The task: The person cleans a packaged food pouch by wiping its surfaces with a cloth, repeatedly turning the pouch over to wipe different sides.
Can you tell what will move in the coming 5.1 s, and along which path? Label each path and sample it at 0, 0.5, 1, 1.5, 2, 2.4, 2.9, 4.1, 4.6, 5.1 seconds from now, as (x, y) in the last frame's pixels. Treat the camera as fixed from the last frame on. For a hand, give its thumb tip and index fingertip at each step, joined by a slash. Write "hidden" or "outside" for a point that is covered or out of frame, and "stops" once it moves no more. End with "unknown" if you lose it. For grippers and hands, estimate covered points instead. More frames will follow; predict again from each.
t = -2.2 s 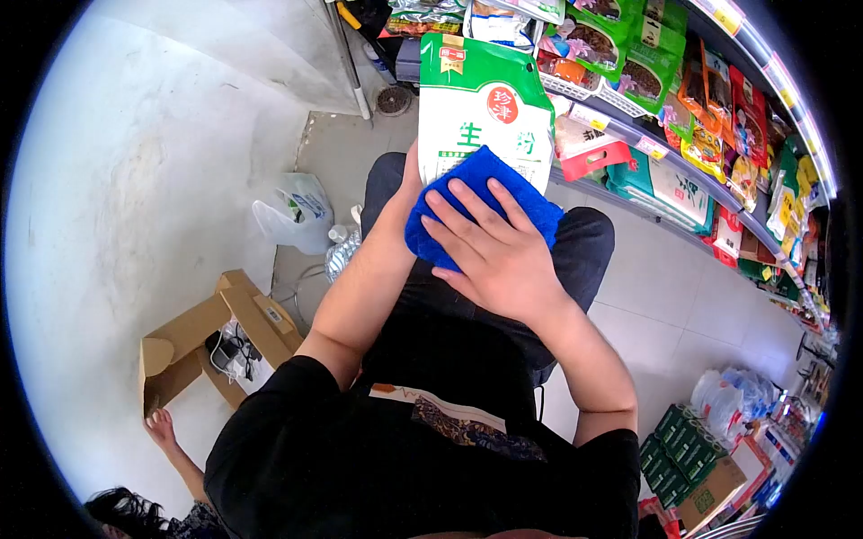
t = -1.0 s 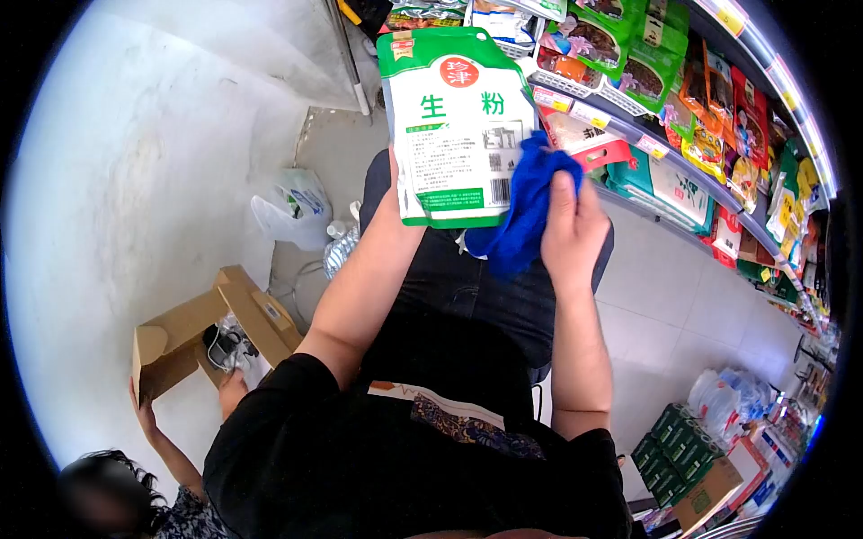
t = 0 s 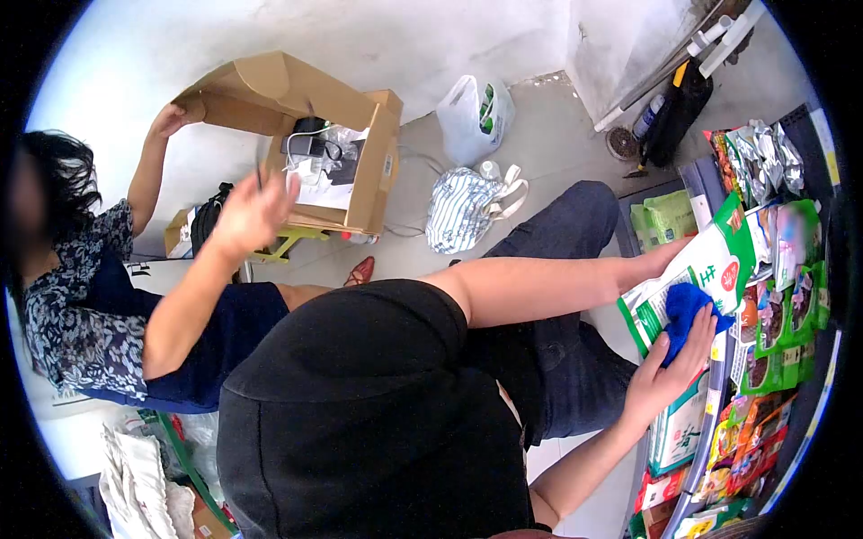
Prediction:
green and white starch pouch: (690, 280) (674, 286) (690, 273) (682, 300) (686, 274) (666, 231) (683, 242) (694, 234) (691, 243) (674, 217)
blue cloth: (690, 314) (700, 324) (687, 388) (696, 353) (663, 323) (652, 282) (643, 305) (608, 304) (613, 307) (640, 307)
left hand: (696, 234)/(716, 253) (695, 238)/(703, 258) (703, 253)/(704, 273) (708, 253)/(711, 271) (690, 228)/(713, 243) (662, 189)/(692, 200) (683, 199)/(709, 231) (221, 198)/(220, 193) (236, 165)/(242, 162) (607, 196)/(644, 220)
right hand: (667, 331)/(706, 308) (669, 346)/(709, 331) (672, 371)/(704, 366) (676, 362)/(703, 357) (666, 329)/(690, 310) (658, 282)/(677, 261) (684, 280)/(693, 288) (688, 278)/(679, 256) (689, 281)/(678, 260) (667, 276)/(683, 263)

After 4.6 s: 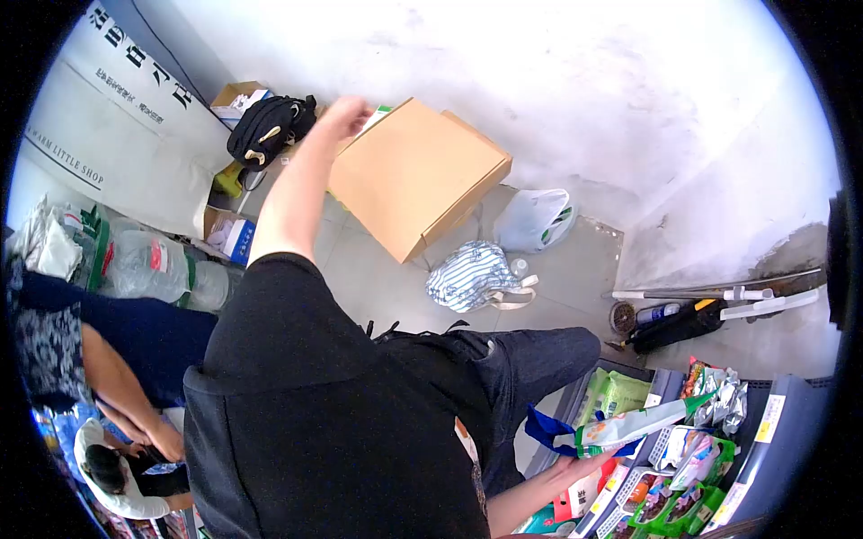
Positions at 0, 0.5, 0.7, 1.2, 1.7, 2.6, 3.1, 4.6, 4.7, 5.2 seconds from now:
green and white starch pouch: (638, 423) (640, 401) (643, 411) (634, 452) (630, 462) (637, 477) (635, 478) (636, 484) (634, 483) (629, 487)
blue cloth: (560, 433) (582, 443) (604, 469) (604, 470) (601, 480) (581, 485) (583, 510) (595, 506) (596, 509) outside
left hand: (365, 109)/(372, 111) (626, 371)/(628, 394) (618, 427)/(625, 427) (635, 422)/(622, 450) (638, 436)/(627, 462) (640, 462)/(628, 477) (645, 454)/(635, 475) (649, 454)/(637, 479) (647, 452)/(636, 475) (640, 449)/(630, 473)
right hand: (623, 445)/(620, 428) (614, 434)/(625, 432) (615, 455)/(621, 452) (585, 454)/(620, 465) (584, 472)/(614, 484) (559, 464)/(591, 468) (583, 512)/(602, 514) (587, 512)/(609, 511) (593, 515)/(611, 515) outside

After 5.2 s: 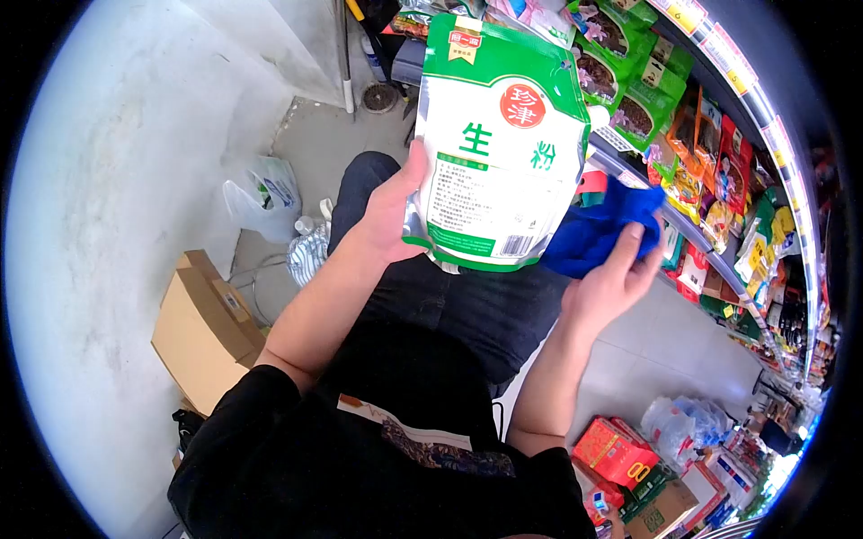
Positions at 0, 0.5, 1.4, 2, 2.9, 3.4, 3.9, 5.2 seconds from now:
green and white starch pouch: (500, 146) (493, 144) (488, 147) (467, 136) (476, 137) (480, 137) (485, 138) (492, 141)
blue cloth: (604, 229) (482, 224) (518, 190) (538, 244) (486, 258) (471, 266) (498, 260) (443, 276)
left hand: (412, 142)/(477, 142) (409, 145)/(470, 139) (424, 140)/(486, 142) (403, 130)/(469, 125) (420, 138)/(481, 131) (433, 148)/(480, 140) (435, 141)/(480, 141) (439, 141)/(488, 141)
right hand: (637, 227)/(649, 210) (441, 263)/(450, 216) (509, 213)/(534, 172) (556, 246)/(563, 227) (540, 229)/(542, 219) (537, 222)/(536, 202) (539, 221)/(560, 206) (447, 233)/(463, 203)

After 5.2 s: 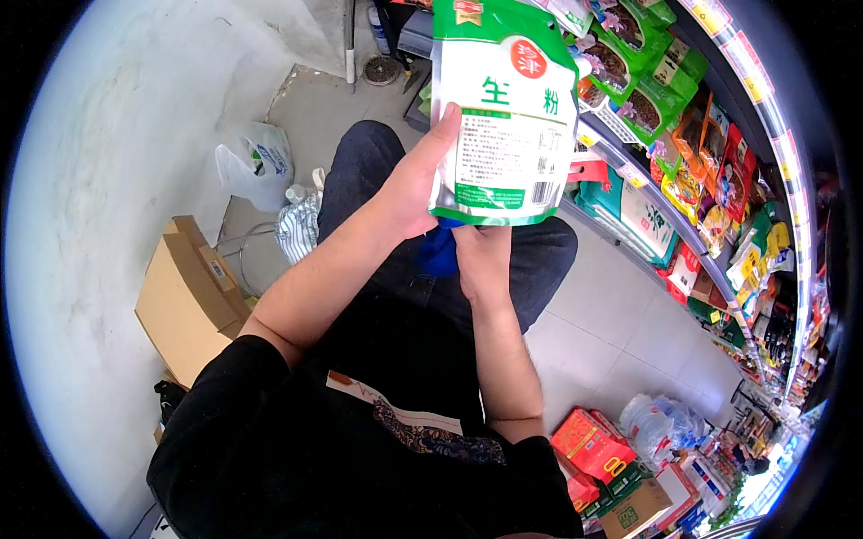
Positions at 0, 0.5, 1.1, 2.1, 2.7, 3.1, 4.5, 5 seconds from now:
green and white starch pouch: (504, 112) (513, 111) (523, 117) (510, 113) (491, 124) (489, 115) (521, 136) (544, 148)
blue cloth: (440, 249) (457, 244) (450, 247) (476, 250) (556, 244) (503, 247) (452, 240) (477, 237)
left hand: (450, 105)/(499, 113) (440, 94)/(511, 104) (450, 106)/(516, 116) (433, 104)/(502, 110) (419, 120)/(476, 125) (415, 117)/(478, 116) (456, 166)/(486, 146) (488, 154)/(473, 96)
right hand: (448, 204)/(466, 175) (505, 205)/(514, 184) (468, 213)/(490, 185) (511, 217)/(532, 197) (546, 224)/(572, 223) (523, 210)/(549, 198) (465, 215)/(480, 190) (478, 215)/(515, 182)

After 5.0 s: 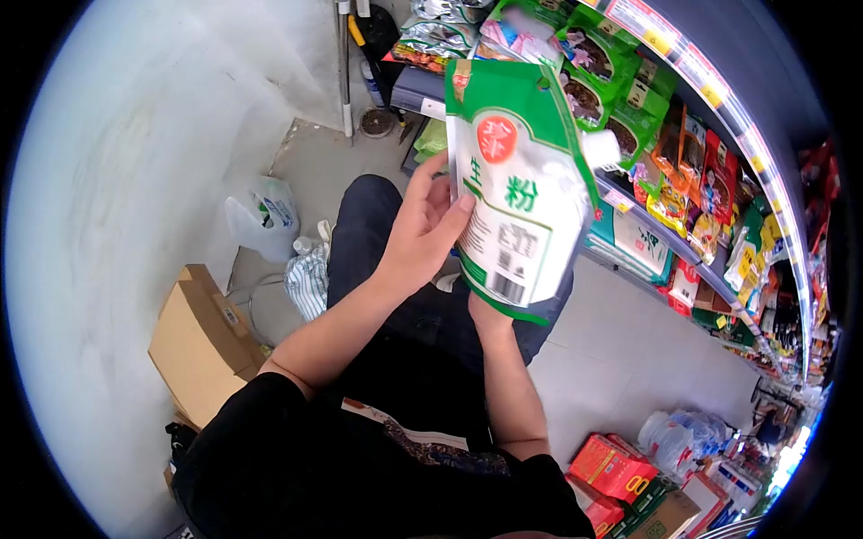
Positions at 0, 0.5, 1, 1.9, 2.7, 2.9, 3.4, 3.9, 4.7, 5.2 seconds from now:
green and white starch pouch: (522, 191) (451, 180) (466, 184) (466, 192) (487, 229) (489, 234) (484, 246) (473, 266) (457, 281) (445, 292)
blue cloth: (471, 275) (497, 269) (511, 275) (530, 261) (573, 248) (579, 248) (595, 241) (599, 239) (574, 248) (543, 269)
left hand: (472, 204)/(456, 153) (416, 201)/(447, 177) (398, 212)/(437, 172) (400, 208)/(438, 171) (411, 259)/(455, 211) (412, 261)/(458, 217) (416, 265)/(465, 224) (422, 269)/(463, 252) (423, 280)/(452, 269) (436, 300)/(474, 274)
right hand: (472, 256)/(501, 224) (488, 274)/(497, 258) (502, 268)/(513, 238) (519, 258)/(518, 243) (558, 240)/(561, 232) (568, 232)/(570, 221) (588, 227)/(588, 217) (585, 235)/(582, 219) (572, 262)/(561, 253) (544, 270)/(530, 251)

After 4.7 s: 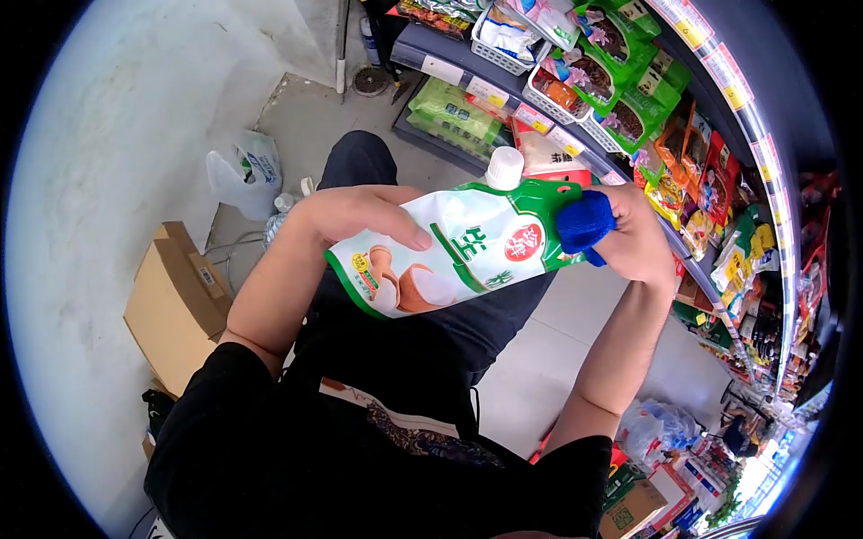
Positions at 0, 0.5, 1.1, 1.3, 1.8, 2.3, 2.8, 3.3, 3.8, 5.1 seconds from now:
green and white starch pouch: (456, 247) (442, 259) (443, 251) (459, 222) (478, 161) (489, 177) (486, 187) (489, 169) (489, 167) (478, 186)
blue cloth: (584, 224) (552, 243) (551, 234) (582, 227) (586, 221) (536, 219) (558, 217) (555, 210) (566, 213) (591, 219)
left hand: (419, 243)/(449, 234) (433, 267)/(474, 241) (426, 250)/(468, 229) (365, 237)/(436, 189) (429, 203)/(443, 164) (461, 256)/(486, 216) (462, 175)/(477, 171) (458, 173)/(467, 154) (459, 182)/(466, 158) (444, 232)/(460, 189)
right hand: (580, 239)/(570, 227) (553, 244)/(540, 221) (560, 236)/(550, 215) (568, 226)/(573, 217) (607, 206)/(595, 201) (536, 199)/(532, 186) (548, 211)/(544, 199) (546, 199)/(547, 185) (554, 207)/(551, 199) (569, 219)/(576, 194)

